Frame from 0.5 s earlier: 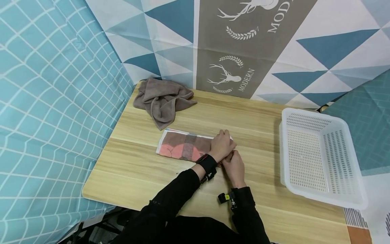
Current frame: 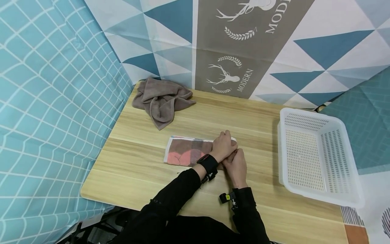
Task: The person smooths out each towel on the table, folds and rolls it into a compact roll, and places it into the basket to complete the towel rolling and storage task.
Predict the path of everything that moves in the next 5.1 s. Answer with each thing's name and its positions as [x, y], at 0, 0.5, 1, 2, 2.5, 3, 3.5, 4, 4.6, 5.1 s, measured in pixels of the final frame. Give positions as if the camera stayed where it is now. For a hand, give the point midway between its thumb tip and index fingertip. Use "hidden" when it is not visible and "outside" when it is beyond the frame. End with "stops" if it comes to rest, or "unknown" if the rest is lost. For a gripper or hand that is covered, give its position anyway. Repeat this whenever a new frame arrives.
pink and brown bear towel: [200, 150] [201, 149] [204, 145] [205, 148] [205, 148] [205, 150] [207, 151] [218, 156] [222, 153] [224, 155]
right hand: [225, 156] [225, 154] [228, 153] [226, 152] [225, 153] [220, 152] [219, 154] [227, 154] [231, 149] [229, 148]

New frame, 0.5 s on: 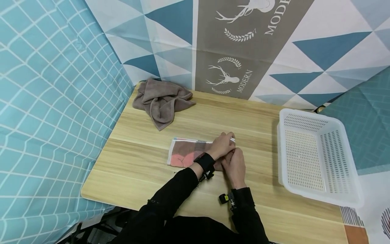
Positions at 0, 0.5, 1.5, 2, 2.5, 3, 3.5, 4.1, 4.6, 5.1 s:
pink and brown bear towel: [200, 150] [203, 146] [205, 149] [205, 149] [205, 151] [207, 152] [218, 157] [222, 154] stops
right hand: [225, 155] [228, 153] [226, 153] [225, 154] [220, 152] [219, 154] [227, 155] [231, 149] [229, 148] [225, 149]

